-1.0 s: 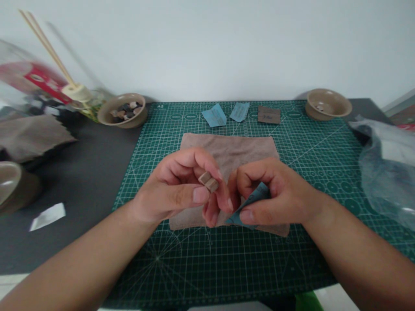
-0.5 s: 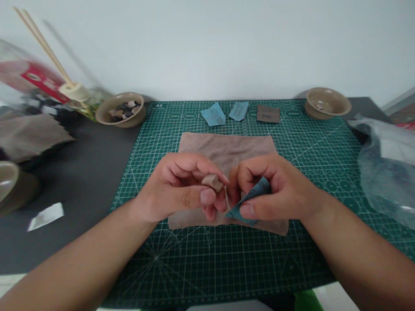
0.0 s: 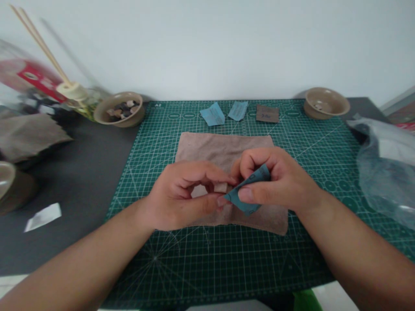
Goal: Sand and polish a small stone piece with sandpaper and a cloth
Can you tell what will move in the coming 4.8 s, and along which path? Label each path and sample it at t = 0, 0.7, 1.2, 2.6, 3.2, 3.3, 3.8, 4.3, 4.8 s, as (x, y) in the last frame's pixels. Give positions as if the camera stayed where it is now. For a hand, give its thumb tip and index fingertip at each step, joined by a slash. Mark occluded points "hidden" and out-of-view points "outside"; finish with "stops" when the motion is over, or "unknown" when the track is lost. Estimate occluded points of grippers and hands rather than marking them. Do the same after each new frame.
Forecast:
small brown stone piece: (220, 188) (226, 197) (226, 200) hidden (235, 168) (231, 178) (230, 176) stops
blue sandpaper piece: (248, 190) (253, 192) (250, 194) (289, 137) stops
left hand: (229, 200)/(234, 188) (229, 198)/(235, 196) (225, 199)/(232, 201) (228, 184)/(232, 186) (228, 207)/(230, 158) (226, 212)/(229, 158) (216, 213)/(225, 161) (227, 212)/(230, 159) (227, 213)/(229, 157)
right hand: (235, 197)/(250, 189) (227, 203)/(237, 193) (224, 205)/(235, 196) (223, 186)/(226, 175) (235, 171)/(229, 168) (231, 181)/(225, 179) (236, 179)/(227, 173) (254, 186)/(251, 166) (232, 169)/(231, 171)

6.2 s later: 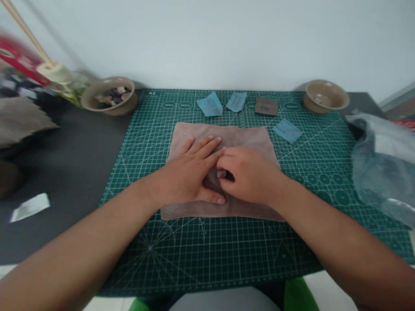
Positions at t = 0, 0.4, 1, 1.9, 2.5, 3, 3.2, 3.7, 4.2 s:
small brown stone piece: (221, 174) (230, 161) (226, 176) (222, 179) (229, 166) (224, 171) (229, 160) (223, 173) (232, 158)

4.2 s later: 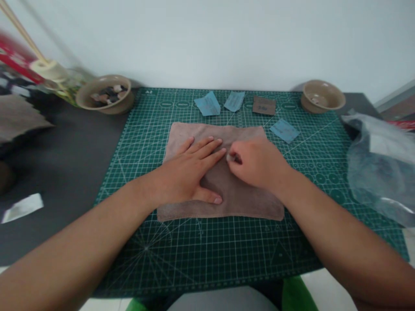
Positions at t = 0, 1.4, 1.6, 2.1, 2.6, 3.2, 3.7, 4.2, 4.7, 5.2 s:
small brown stone piece: (230, 158) (216, 179) (236, 152) (218, 175) (229, 159) (212, 180) (241, 146) (210, 185) (238, 151) (225, 167)
right hand: (228, 164)/(230, 166) (223, 170)/(226, 173) (231, 160)/(233, 161) (225, 168)/(227, 172) (229, 162)/(231, 163) (225, 165)/(226, 167) (235, 154)/(237, 157) (224, 167)/(225, 171) (232, 159)/(235, 165) (229, 167)/(231, 169)

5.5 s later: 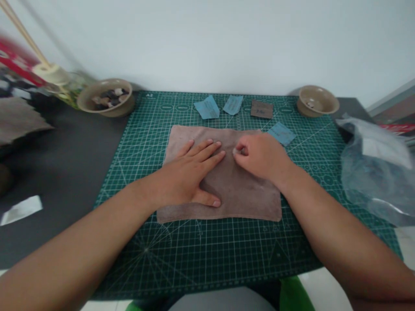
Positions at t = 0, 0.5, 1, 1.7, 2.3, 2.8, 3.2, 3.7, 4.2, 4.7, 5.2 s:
small brown stone piece: (236, 151) (214, 188) (234, 155) (225, 173) (225, 183) (226, 185) (226, 197) (222, 194) (213, 166) (214, 165) (217, 177)
pinkish-brown cloth: (220, 175) (220, 175) (220, 175) (220, 175) (220, 175) (220, 175) (220, 175) (220, 175) (220, 175) (223, 179) (224, 194)
left hand: (218, 207)/(224, 154) (217, 208)/(224, 154) (217, 206)/(225, 155) (216, 182)/(218, 173) (215, 190)/(223, 183) (214, 192)/(221, 183) (214, 199)/(221, 191) (213, 201)/(225, 191) (211, 169)/(214, 167) (211, 168)/(217, 168) (218, 175)/(218, 178)
right hand: (233, 159)/(234, 162) (223, 173)/(226, 176) (231, 159)/(230, 161) (226, 167)/(225, 177) (228, 180)/(224, 183) (229, 189)/(223, 183) (234, 211)/(223, 191) (226, 209)/(217, 186) (247, 153)/(251, 147) (232, 162)/(236, 164) (218, 181)/(229, 175)

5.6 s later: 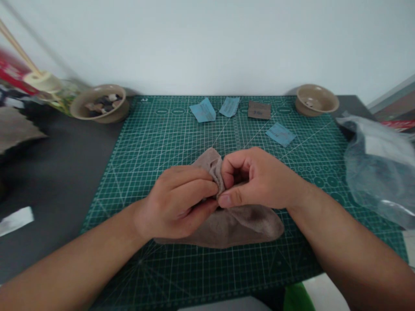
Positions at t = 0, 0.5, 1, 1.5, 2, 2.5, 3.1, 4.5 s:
small brown stone piece: (215, 197) (220, 226) (218, 221) (216, 217) (214, 212) (212, 213) (208, 216) (208, 203)
pinkish-brown cloth: (224, 216) hidden (220, 225) hidden hidden hidden hidden hidden
left hand: (219, 197)/(217, 201) (220, 222)/(220, 225) (212, 204)/(211, 216) (220, 210)/(212, 220) (217, 223)/(218, 215) (216, 225)/(212, 217) (212, 226)/(212, 217) (216, 217)/(213, 199)
right hand: (216, 213)/(232, 193) (239, 252)/(242, 209) (206, 221)/(235, 197) (216, 235)/(244, 196) (238, 243)/(236, 198) (230, 235)/(231, 199) (231, 234)/(233, 201) (241, 199)/(246, 180)

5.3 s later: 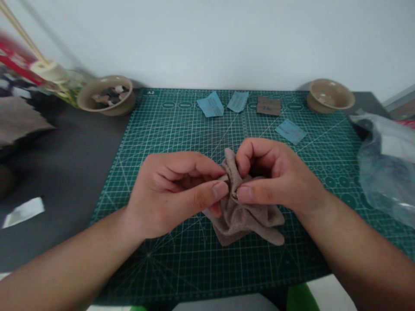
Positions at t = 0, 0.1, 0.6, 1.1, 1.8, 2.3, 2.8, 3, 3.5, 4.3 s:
small brown stone piece: (224, 181) (225, 180) (226, 184) (227, 189) (225, 194) (225, 198) (225, 198) (226, 198) (226, 198) (228, 195)
pinkish-brown cloth: (244, 210) (243, 208) (244, 208) (244, 207) (246, 208) (246, 219) (245, 220) (246, 220) (242, 226) (234, 225)
left hand: (231, 191)/(236, 187) (231, 193)/(239, 183) (225, 201)/(239, 174) (228, 211)/(239, 180) (229, 214)/(232, 188) (234, 209)/(237, 199) (230, 202)/(239, 199) (231, 204)/(240, 197) (229, 212)/(227, 198) (223, 205)/(224, 194)
right hand: (239, 203)/(250, 175) (239, 197)/(251, 173) (241, 194)/(253, 173) (239, 192)/(250, 170) (241, 196)/(246, 171) (228, 217)/(227, 178) (218, 209)/(222, 182) (220, 208)/(223, 182) (235, 213)/(219, 182) (245, 227)/(220, 176)

